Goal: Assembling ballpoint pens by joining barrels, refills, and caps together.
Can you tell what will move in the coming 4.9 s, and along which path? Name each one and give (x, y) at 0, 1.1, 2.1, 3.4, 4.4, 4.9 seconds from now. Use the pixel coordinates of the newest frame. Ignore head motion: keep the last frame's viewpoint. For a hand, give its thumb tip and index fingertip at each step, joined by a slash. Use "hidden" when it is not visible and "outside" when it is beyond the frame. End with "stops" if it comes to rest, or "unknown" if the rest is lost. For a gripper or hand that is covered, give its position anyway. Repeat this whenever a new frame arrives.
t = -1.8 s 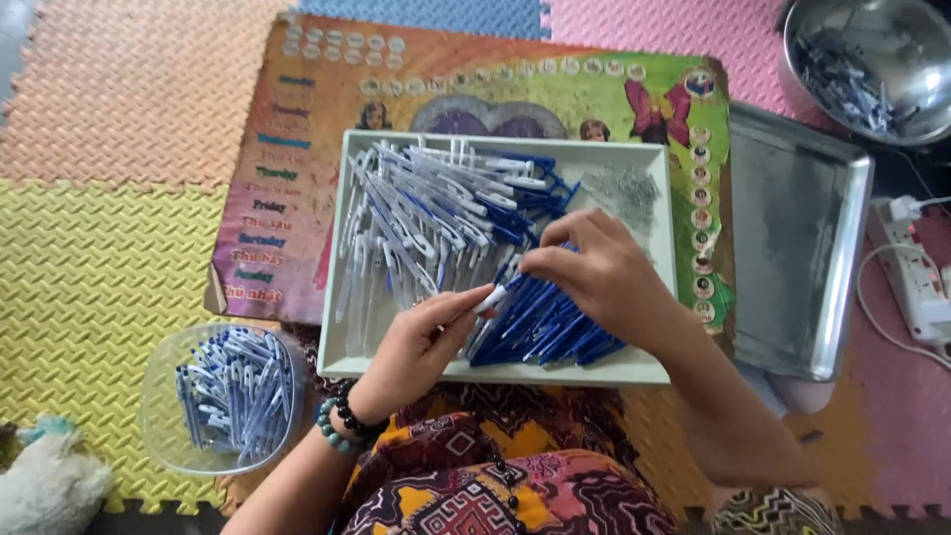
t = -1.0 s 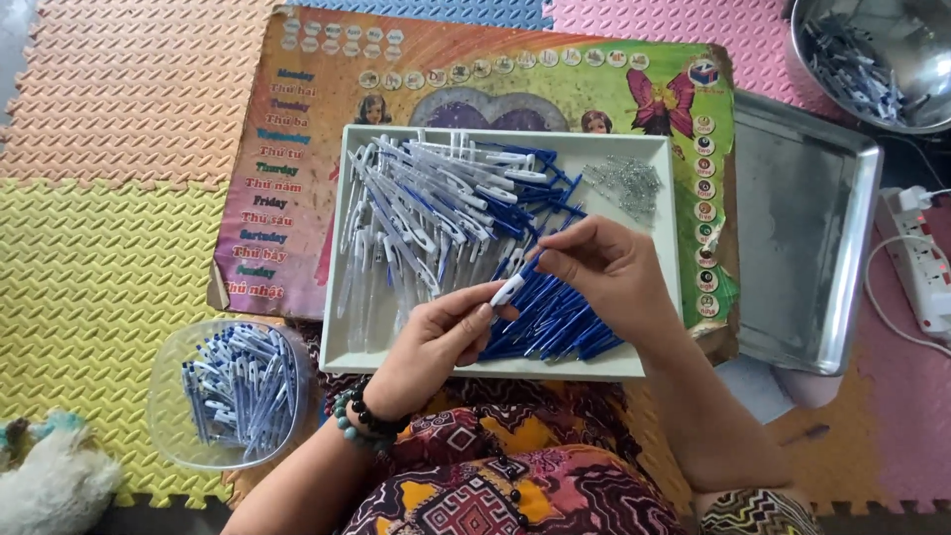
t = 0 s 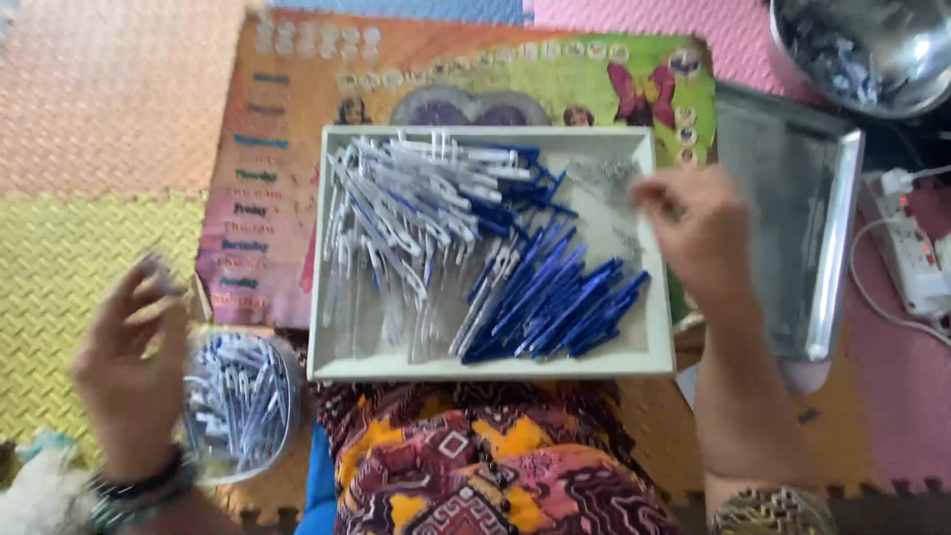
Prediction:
clear pen barrel with white clip: hidden hidden (451, 310) (343, 280) (431, 301) (456, 310)
left hand: (173, 306)/(146, 264) (405, 277)/(426, 273) (462, 315)/(468, 285) (346, 283)/(342, 253) (444, 298)/(453, 275) (458, 316)/(472, 295)
right hand: (640, 193)/(631, 195) (601, 227)/(607, 227) (524, 285)/(521, 276) (409, 252)/(410, 255) (573, 284)/(569, 279) (579, 278)/(577, 276)

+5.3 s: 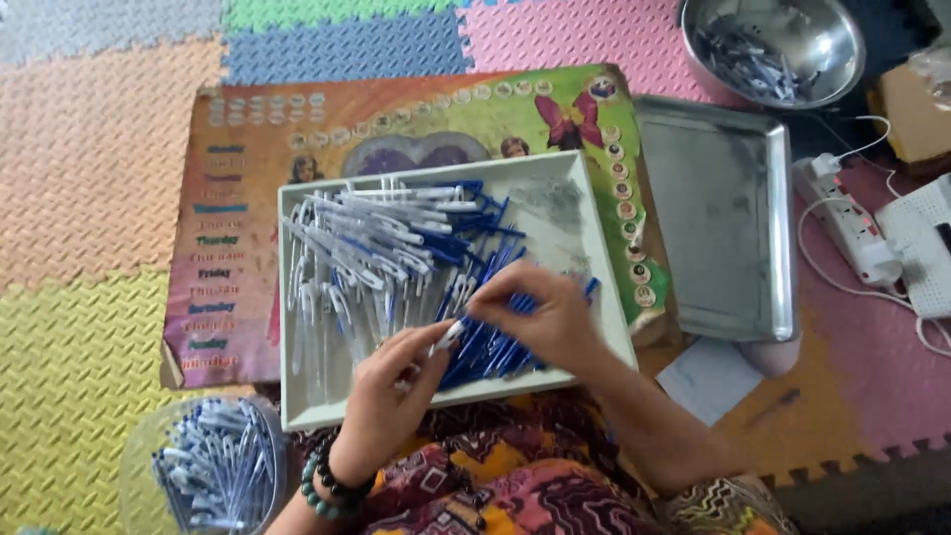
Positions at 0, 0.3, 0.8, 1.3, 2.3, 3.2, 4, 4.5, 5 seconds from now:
clear pen barrel with white clip: (440, 346) (405, 338) (400, 354) (409, 336) (430, 332) (435, 336) hidden hidden hidden
left hand: (444, 358)/(453, 326) (413, 356)/(402, 302) (404, 351)/(392, 298) (417, 355)/(412, 305) (426, 337)/(432, 299) (428, 339)/(449, 311) (327, 348)/(336, 313) (206, 440)/(200, 439) (291, 332)/(284, 320)
right hand: (471, 310)/(474, 303) (460, 270)/(452, 258) (470, 267)/(475, 245) (481, 256)/(482, 248) (471, 281)/(466, 275) (457, 294)/(447, 283) (511, 245)/(511, 218) (562, 247)/(567, 238) (565, 210)/(571, 198)

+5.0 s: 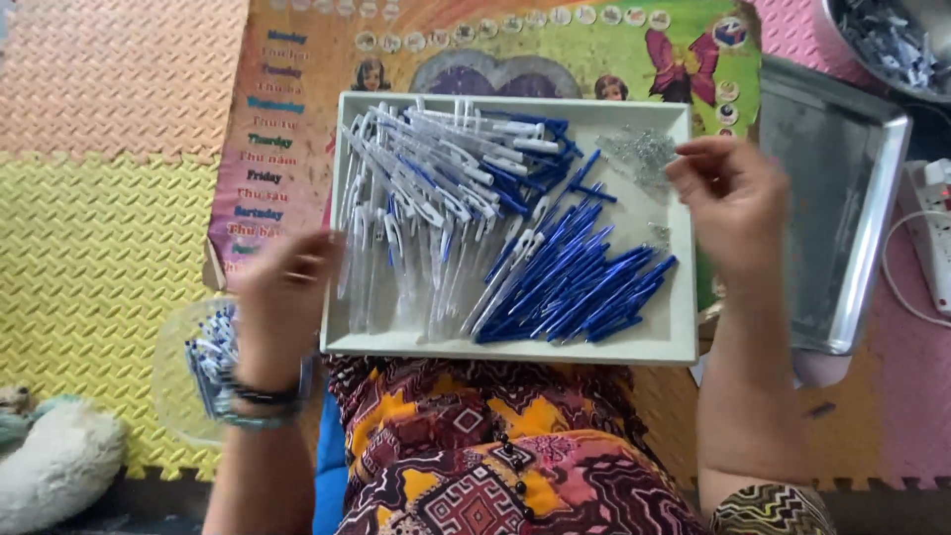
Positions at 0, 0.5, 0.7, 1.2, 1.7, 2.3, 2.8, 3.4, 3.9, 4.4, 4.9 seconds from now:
clear pen barrel with white clip: hidden (378, 250) (479, 283) (507, 298) (504, 301) (418, 275) (436, 267) (454, 276) (478, 284) (479, 301) (496, 309)
blue pen plunger cap: (596, 193) (596, 193) (596, 193) (596, 193) (596, 193) (596, 193) (596, 193) (596, 193) (596, 193) (588, 184) (536, 227)
left hand: (340, 249)/(334, 235) (407, 266)/(388, 234) (475, 299)/(484, 264) (494, 319)/(513, 284) (495, 319)/(514, 283) (417, 284)/(417, 244) (427, 278)/(441, 247) (439, 289)/(458, 258) (465, 300)/(484, 257) (480, 305)/(484, 248) (495, 320)/(508, 263)
right hand: (667, 167)/(679, 154) (613, 217)/(622, 202) (576, 236)/(587, 218) (538, 260)/(540, 247) (549, 278)/(547, 271) (481, 222)/(490, 215) (593, 231)/(588, 231) (612, 230)/(603, 228) (549, 264)/(534, 238) (594, 200)/(598, 189) (529, 261)/(538, 187)

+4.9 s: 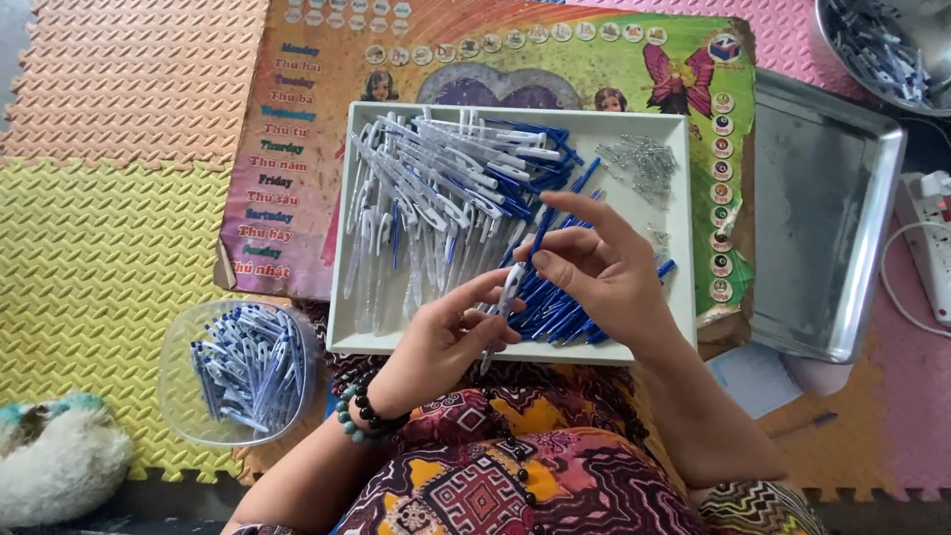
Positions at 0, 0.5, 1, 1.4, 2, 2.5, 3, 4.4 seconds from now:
clear pen barrel with white clip: (501, 312) (502, 314) (502, 316) (495, 314) (490, 316) (480, 320) (193, 334) hidden
blue pen plunger cap: (541, 233) (538, 244) (541, 233) (525, 240) (521, 258) hidden hidden hidden
left hand: (500, 323)/(513, 268) (498, 325)/(514, 279) (502, 320)/(514, 296) (496, 319)/(505, 293) (490, 320)/(499, 294) (480, 337)/(490, 309) (205, 341)/(199, 328) (379, 246)/(359, 223)
right hand: (534, 266)/(543, 195) (537, 261)/(539, 216) (542, 239)/(544, 204) (529, 247)/(523, 224) (533, 258)/(520, 254) (531, 265)/(516, 252) (633, 230)/(631, 223) (630, 220)/(633, 211)

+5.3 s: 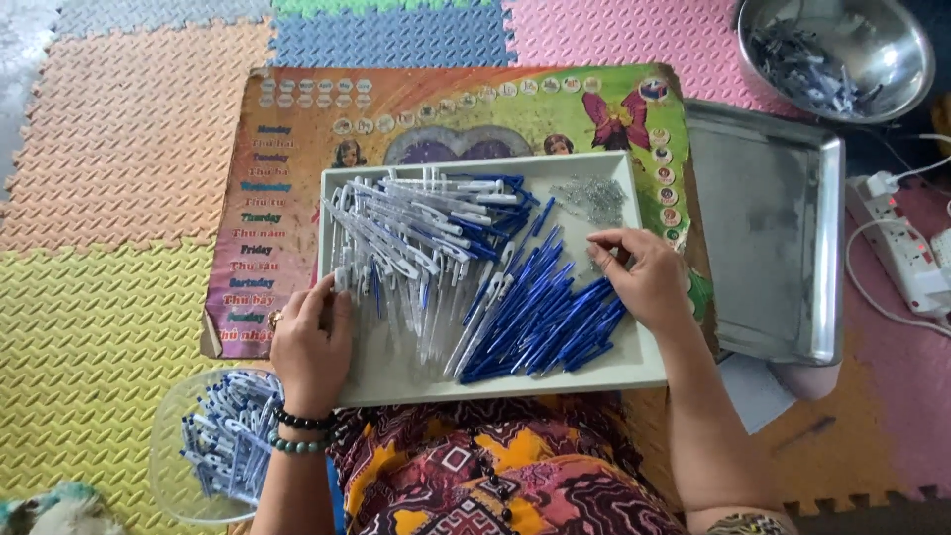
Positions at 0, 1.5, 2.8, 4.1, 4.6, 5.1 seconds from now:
clear pen barrel with white clip: (339, 296) (339, 296) (339, 296) (463, 349) (467, 351) (436, 356)
left hand: (346, 296)/(333, 278) (338, 294)/(333, 279) (339, 294)/(332, 279) (465, 344)/(470, 314) (468, 363)/(478, 331) (437, 349)/(449, 314)
right hand: (586, 249)/(589, 242) (588, 250)/(591, 242) (589, 250)/(590, 242) (483, 299)/(483, 282) (486, 324)/(481, 317) (487, 284)/(477, 277)

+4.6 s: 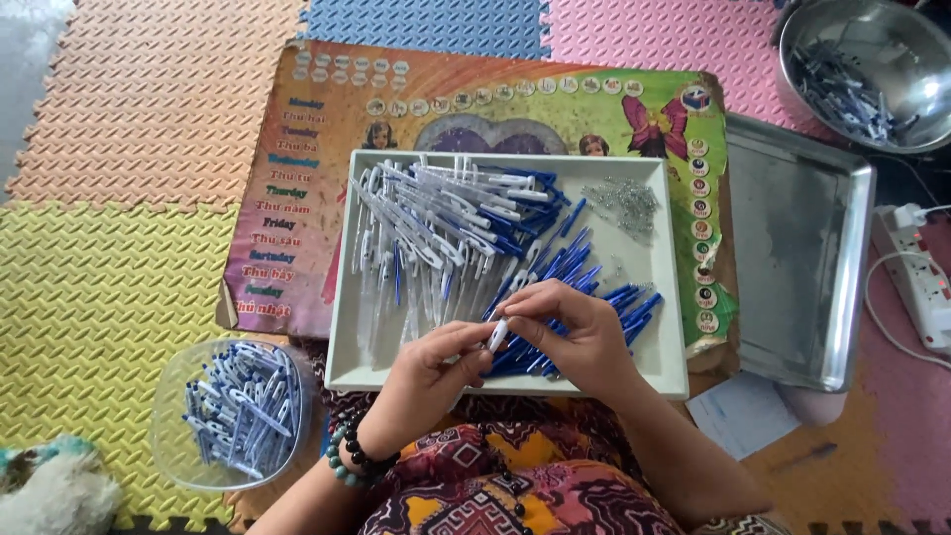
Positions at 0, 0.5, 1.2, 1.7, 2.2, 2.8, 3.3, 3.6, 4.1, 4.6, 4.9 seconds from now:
clear pen barrel with white clip: (490, 348) (460, 350) (454, 327) (461, 330) (451, 325) (452, 334) (460, 336) (440, 315) (459, 321) (490, 321) (476, 317)
thin blue ink refill: hidden hidden (551, 262) (537, 286) (528, 282) (498, 267) hidden hidden hidden hidden hidden
left hand: (489, 359)/(502, 329) (459, 342)/(474, 309) (449, 325)/(465, 289) (459, 329)/(479, 298) (448, 326)/(468, 295) (447, 334)/(466, 297) (461, 330)/(476, 289) (437, 306)/(432, 250) (454, 311)/(462, 275) (486, 327)/(501, 292) (473, 325)/(486, 288)
right hand: (513, 323)/(509, 315) (515, 281)/(506, 274) (608, 251)/(609, 244) (580, 266)/(581, 262) (583, 252)/(582, 250) (533, 222)/(522, 222) (498, 292)/(476, 281) (493, 293)/(491, 293) (519, 266)/(516, 223) (537, 275)/(541, 239) (543, 274)/(529, 242)

